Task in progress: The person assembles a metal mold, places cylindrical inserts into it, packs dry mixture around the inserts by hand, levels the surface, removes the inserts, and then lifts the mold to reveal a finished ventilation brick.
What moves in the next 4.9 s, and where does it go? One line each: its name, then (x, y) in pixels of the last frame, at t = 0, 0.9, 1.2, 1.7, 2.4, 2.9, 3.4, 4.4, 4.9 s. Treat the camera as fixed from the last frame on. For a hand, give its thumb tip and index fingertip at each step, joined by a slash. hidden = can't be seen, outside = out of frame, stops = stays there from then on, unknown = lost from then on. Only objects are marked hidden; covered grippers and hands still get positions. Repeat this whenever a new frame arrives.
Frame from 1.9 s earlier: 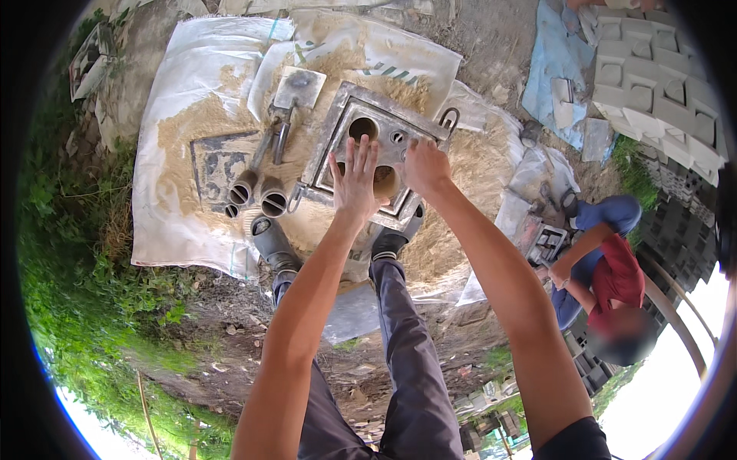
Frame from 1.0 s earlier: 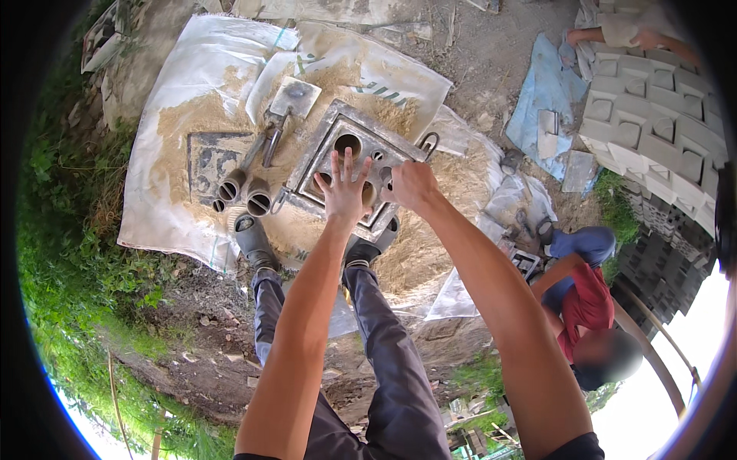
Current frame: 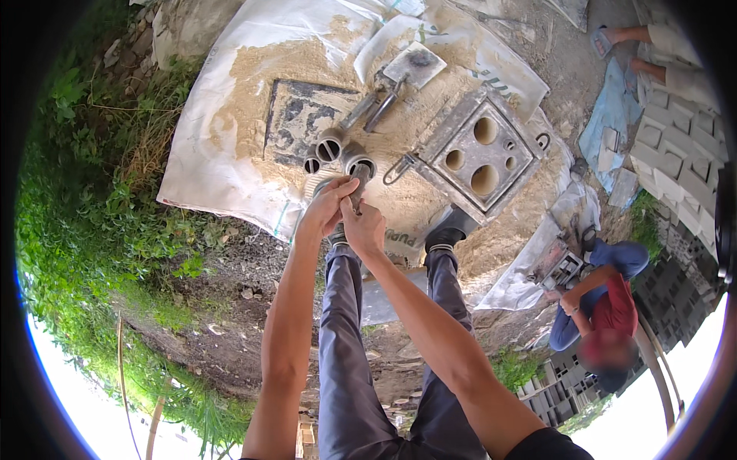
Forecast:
small metal tube insert: (359, 184) (304, 135) stops
thin metal tube insert: (510, 146) (510, 146) (510, 146) (506, 140) (497, 138) (497, 147) (492, 143) (497, 150) (500, 152)
left hand: (352, 181)/(356, 179) (445, 191)/(448, 173) (480, 174)/(489, 142) (473, 174)/(484, 141) (500, 160)/(471, 106) (492, 156)/(463, 105) (494, 151)/(462, 105) (494, 156)/(461, 110) unknown
right hand: (343, 198)/(351, 211) (492, 206)/(496, 194) (501, 149)/(508, 155) (493, 138)/(502, 151) (493, 133)/(496, 153) (494, 138)/(497, 160) (496, 136)/(500, 151) (499, 149)/(504, 159) (503, 154)/(507, 165)

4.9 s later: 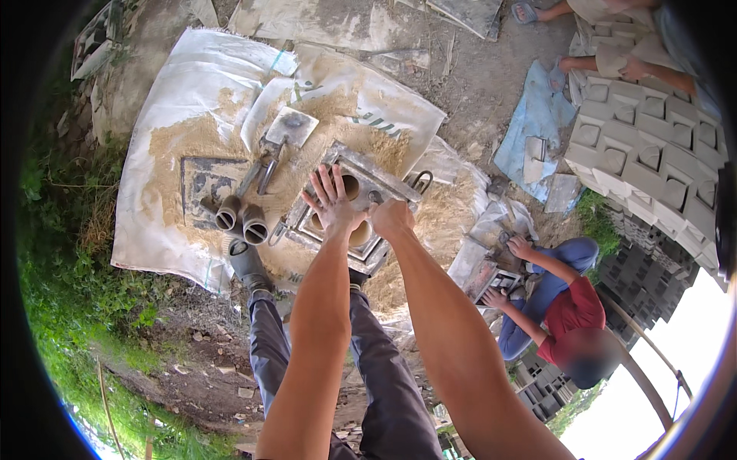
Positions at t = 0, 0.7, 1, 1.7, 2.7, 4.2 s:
thin metal tube insert: (375, 199) (380, 219) (293, 248) (197, 215) stops
right hand: (372, 204)/(384, 211) (385, 234)/(393, 251) (298, 263)/(304, 271) (237, 252)/(235, 251) (301, 235)/(312, 204) (305, 238)/(310, 206)

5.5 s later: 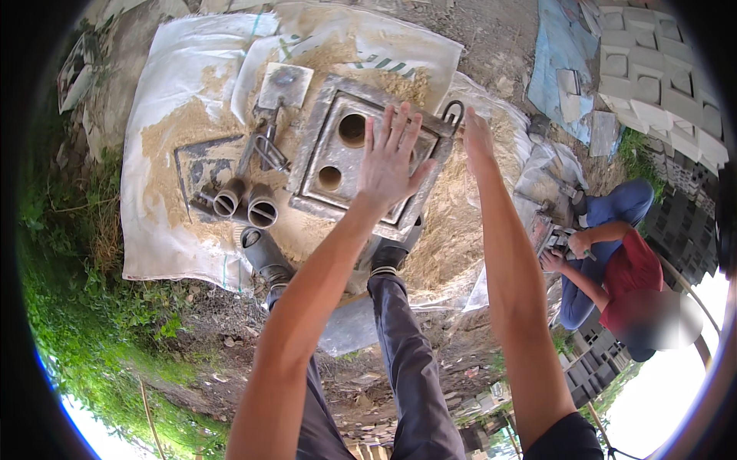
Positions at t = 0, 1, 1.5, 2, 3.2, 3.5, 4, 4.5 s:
L-shaped metal mold wall: (398, 235) (398, 235) (398, 235) (395, 232) (324, 287) (287, 307) (221, 302) (198, 261)
left hand: (430, 160)/(414, 115) (434, 161)/(418, 117) (419, 147)/(415, 116) (305, 207)/(303, 210) (268, 240)/(263, 239) (236, 252)/(236, 251) (173, 275)/(175, 276) (174, 269)/(176, 269)
right hand: (468, 112)/(462, 117) (465, 136)/(452, 130) (434, 175)/(431, 175) (417, 170)/(422, 180) (368, 254)/(370, 260) (329, 280)/(339, 280) (227, 265)/(246, 257) (192, 231)/(192, 222)

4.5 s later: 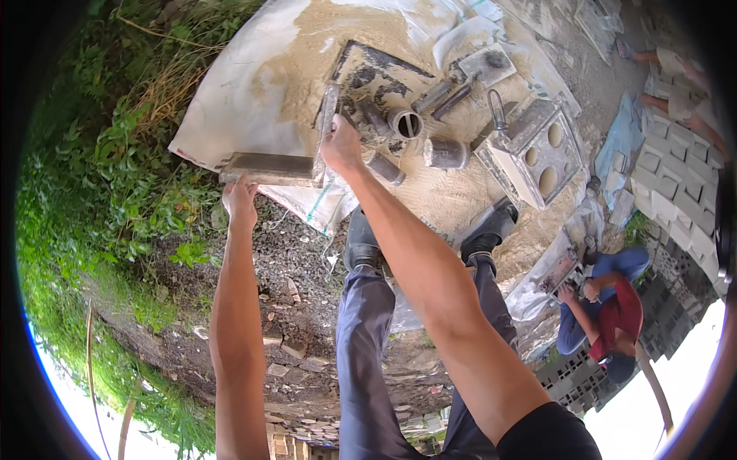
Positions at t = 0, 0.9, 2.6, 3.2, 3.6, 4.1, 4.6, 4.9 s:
L-shaped metal mold wall with loop latch: (541, 107) (552, 95) outside stops
left hand: (251, 170)/(244, 173) (519, 123)/(510, 114) (320, 47)/(308, 36) (534, 137)/(530, 126) (530, 135)/(524, 127) stops
right hand: (337, 131)/(337, 121) (579, 144)/(576, 141) (417, 32)/(417, 18) (572, 188)/(573, 189) (562, 180)/(559, 190) (555, 182)/(553, 189) stops

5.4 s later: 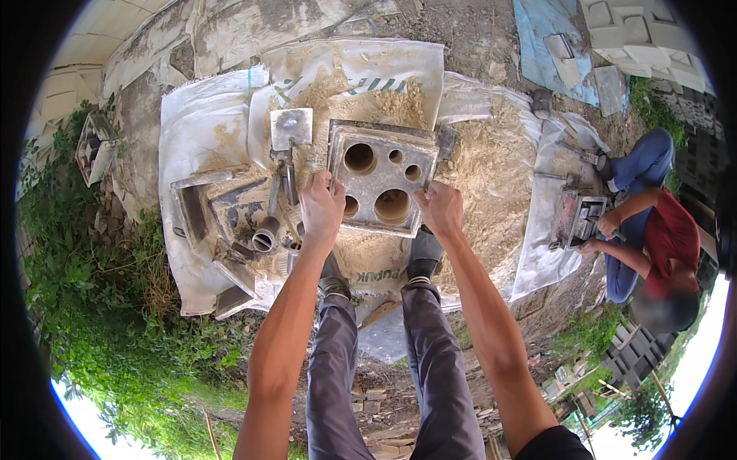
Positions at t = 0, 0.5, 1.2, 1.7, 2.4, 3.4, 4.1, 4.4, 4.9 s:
square metal plate with round holes: (379, 182) (372, 268) (302, 315) (283, 301) stops
left hand: (337, 181)/(330, 179) (331, 279)/(325, 278) (286, 327)/(284, 327) (275, 314)/(273, 315) (311, 350)/(312, 349) (379, 295)/(382, 297) (358, 258)/(367, 252) (351, 255)/(368, 244) (299, 176)/(297, 179)
right hand: (419, 193)/(430, 201) (413, 269)/(423, 271) (324, 308)/(330, 304) (301, 294)/(306, 289) (362, 339)/(363, 327) (446, 282)/(443, 273) (475, 226)/(466, 220) (474, 197)/(463, 188) (448, 161)/(438, 151)

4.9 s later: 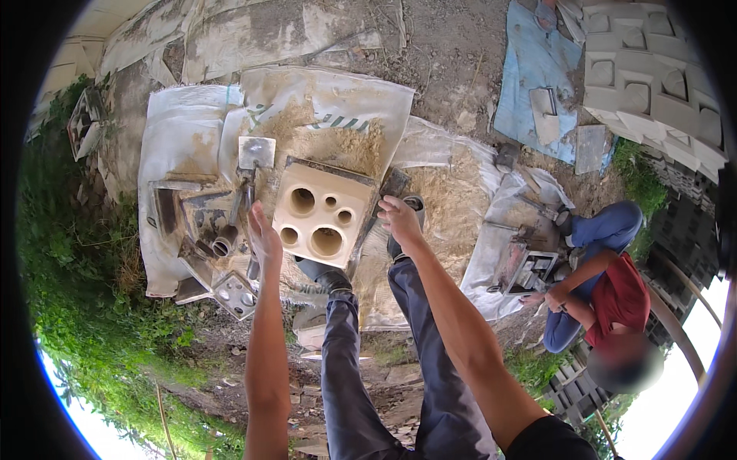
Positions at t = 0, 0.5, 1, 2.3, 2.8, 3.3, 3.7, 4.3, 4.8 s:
left hand: (254, 206)/(255, 203) (238, 203)/(249, 199) (352, 189)/(352, 176) (363, 184)/(354, 183) unknown
right hand: (391, 208)/(385, 196) (390, 210)/(384, 198) (362, 240)/(369, 210) (378, 222)/(366, 203) (380, 221)/(367, 203) unknown

